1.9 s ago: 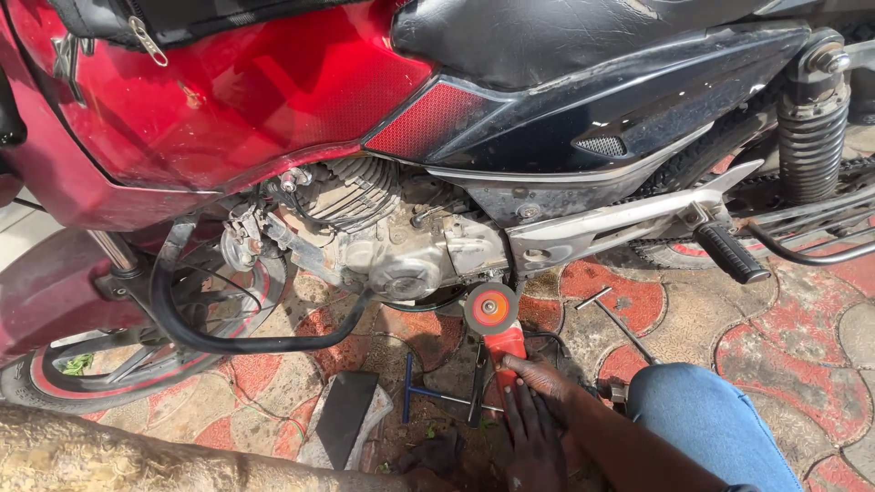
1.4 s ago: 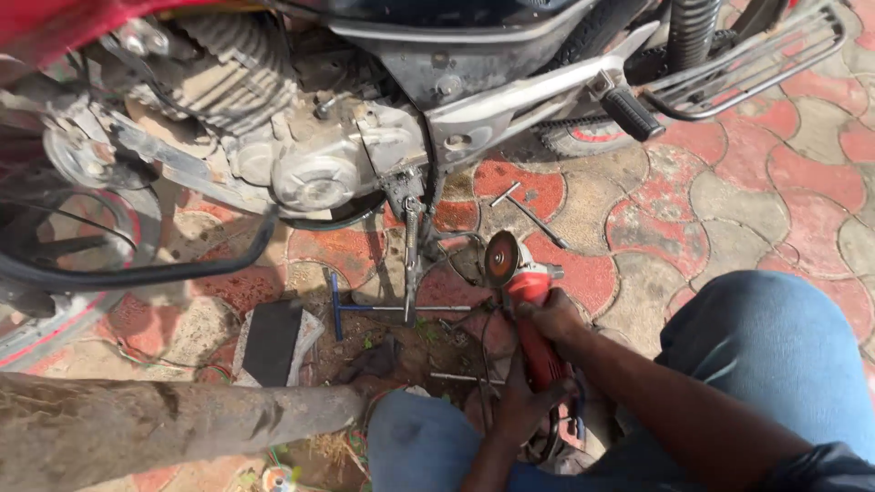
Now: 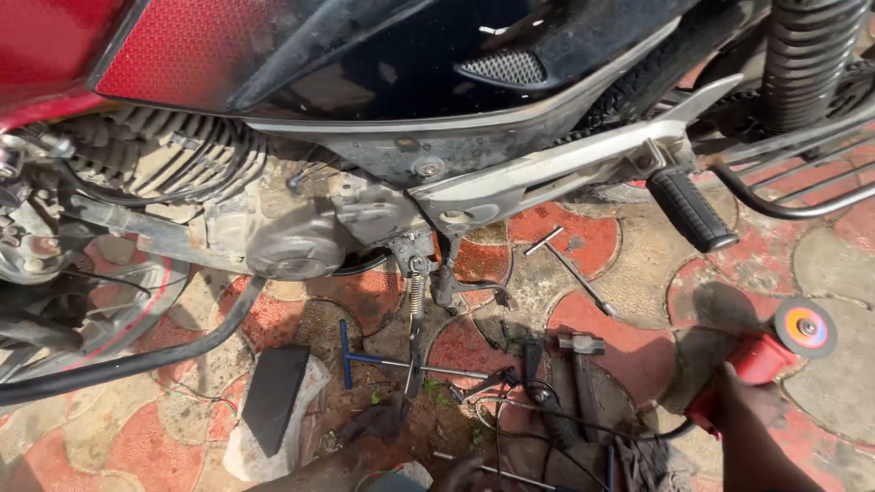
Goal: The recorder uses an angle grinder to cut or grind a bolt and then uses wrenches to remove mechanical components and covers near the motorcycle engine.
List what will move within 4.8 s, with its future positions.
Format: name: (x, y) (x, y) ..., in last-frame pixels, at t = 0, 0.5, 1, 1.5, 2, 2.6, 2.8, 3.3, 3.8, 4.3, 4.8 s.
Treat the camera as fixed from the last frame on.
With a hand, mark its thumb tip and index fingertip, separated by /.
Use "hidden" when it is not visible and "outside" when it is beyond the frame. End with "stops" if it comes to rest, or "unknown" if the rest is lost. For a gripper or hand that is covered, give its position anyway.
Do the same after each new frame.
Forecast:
left hand: (478, 463)/(488, 440) (379, 432)/(372, 403) (355, 261)/(337, 201) (350, 233)/(341, 186) (354, 235)/(351, 180) (348, 232)/(328, 200) (379, 275)/(368, 257) (431, 267)/(422, 241) (406, 265)/(411, 248) (377, 266)/(383, 244) (377, 259)/(377, 259)

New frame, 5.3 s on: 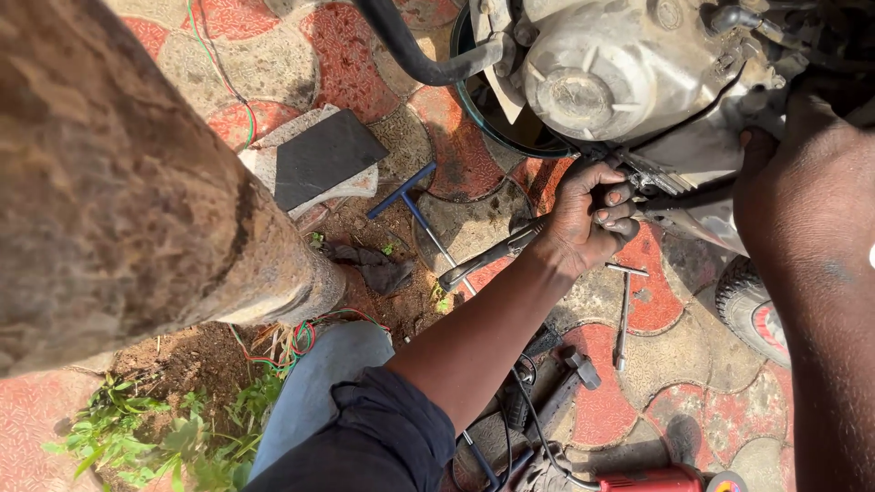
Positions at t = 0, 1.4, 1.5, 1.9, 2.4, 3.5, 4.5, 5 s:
left hand: (622, 173)/(608, 176) (630, 170)/(605, 181) (630, 170)/(605, 181) (628, 168)/(605, 177) (606, 177)/(612, 169) (619, 144)/(618, 161) (629, 146)/(619, 140) (641, 149)/(612, 140)
right hand: (761, 132)/(793, 123) (764, 123)/(793, 110) (762, 129)/(798, 106) (767, 129)/(792, 105) (756, 125)/(782, 123) (771, 119)/(803, 106) (777, 130)/(817, 98) (778, 114)/(813, 91)

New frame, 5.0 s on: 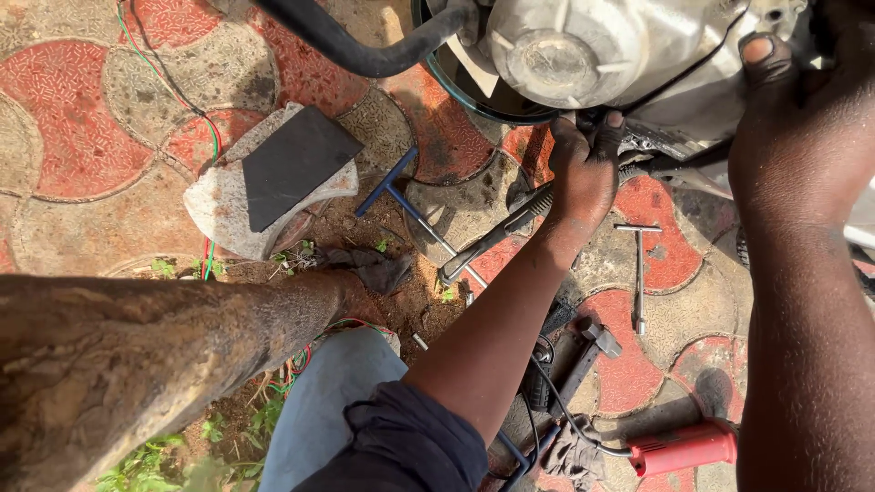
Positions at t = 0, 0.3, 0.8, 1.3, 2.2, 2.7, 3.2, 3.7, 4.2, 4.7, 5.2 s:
left hand: (619, 113)/(587, 106) (615, 102)/(588, 100) (598, 115)/(591, 120) (586, 125)/(594, 138) (583, 134)/(596, 125) (592, 128)/(599, 132) (576, 136)/(589, 160) (595, 135)/(606, 145) (593, 147)/(602, 166) (598, 141)/(604, 155) (597, 142)/(599, 126)
right hand: (767, 59)/(804, 29) (763, 53)/(797, 22) (742, 78)/(800, 5) (666, 123)/(773, 47) (638, 120)/(764, 82) (654, 129)/(802, 64) (642, 145)/(786, 73) (653, 128)/(772, 71) (682, 129)/(771, 72) (680, 136)/(795, 56) (674, 158)/(806, 60)

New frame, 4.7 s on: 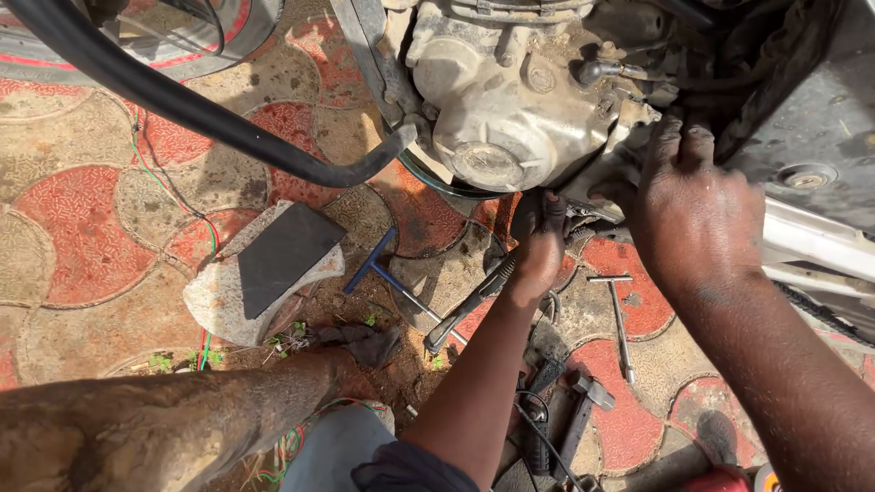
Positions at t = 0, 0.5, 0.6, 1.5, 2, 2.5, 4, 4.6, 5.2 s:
steel hammer: (578, 417) (578, 417) (578, 417) (627, 390) (620, 330) (613, 268) (601, 355) stops
left hand: (553, 196)/(563, 207) (551, 197)/(554, 182) (552, 191)/(555, 180) (685, 136)/(687, 87) (683, 201)/(714, 116) (663, 190)/(708, 85) (651, 192)/(690, 112) (622, 205)/(674, 117) (605, 207)/(694, 126)
right hand: (602, 189)/(677, 119) (602, 207)/(686, 122) (599, 196)/(684, 124) (627, 354)/(649, 372) (624, 317)/(619, 324) (629, 237)/(620, 249) (616, 234)/(618, 209) (618, 220)/(610, 224) (633, 217)/(609, 216)

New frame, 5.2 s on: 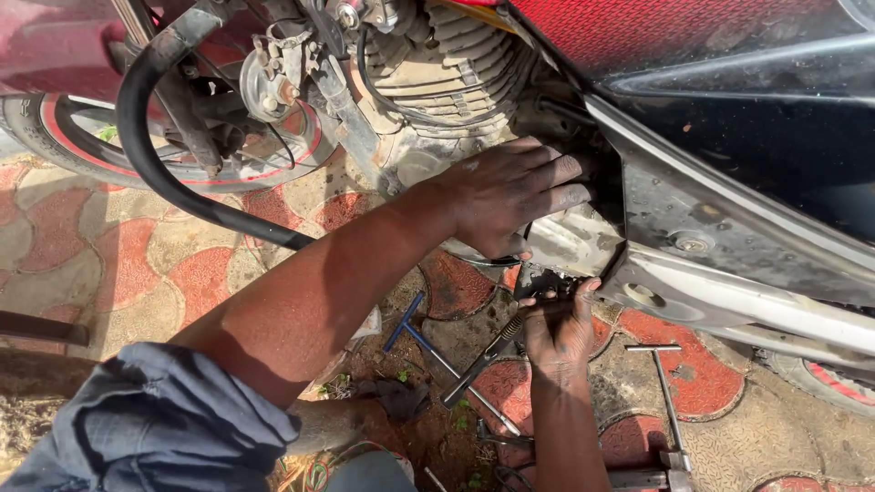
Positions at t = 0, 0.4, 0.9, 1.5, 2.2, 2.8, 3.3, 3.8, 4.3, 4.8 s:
left hand: (524, 261)/(590, 191) (531, 280)/(593, 208) (528, 293)/(594, 223) (528, 288)/(585, 242) (526, 265)/(580, 209) (544, 260)/(585, 201) (549, 272)/(587, 209) (579, 276)/(579, 212) (583, 260)/(571, 208) (588, 265)/(590, 211)
right hand: (597, 286)/(576, 284) (601, 288)/(577, 284) (600, 301)/(571, 319) (600, 306)/(572, 315) (596, 289)/(575, 300) (596, 286)/(570, 304) (600, 302)/(579, 317) (597, 293)/(580, 308) (590, 279)/(573, 294) (595, 284)/(578, 292)

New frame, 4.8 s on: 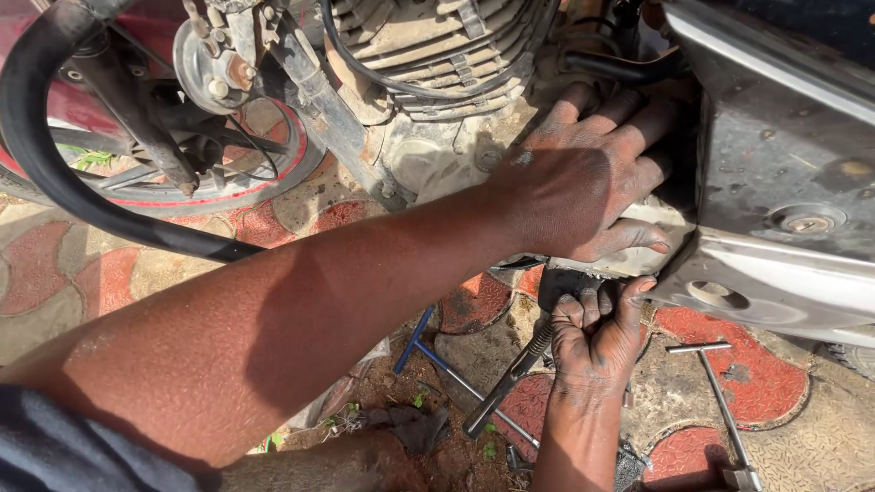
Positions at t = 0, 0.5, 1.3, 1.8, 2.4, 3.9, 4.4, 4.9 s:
silver T-handle socket wrench: (718, 394) (718, 394) (718, 394) (718, 394) (718, 394) (626, 345) (641, 339) (672, 347)
left hand: (652, 250)/(646, 176) (652, 259)/(644, 183) (645, 258)/(635, 195) (628, 244)/(613, 179) (617, 218)/(601, 144) (645, 275)/(673, 175) (603, 277)/(609, 188) (596, 276)/(599, 184)
right hand: (652, 281)/(627, 293) (650, 289)/(622, 295) (656, 299)/(630, 308) (614, 298)/(625, 291) (625, 314)/(623, 291) (673, 424)/(666, 429) (716, 406)/(712, 453) (724, 406)/(727, 441)

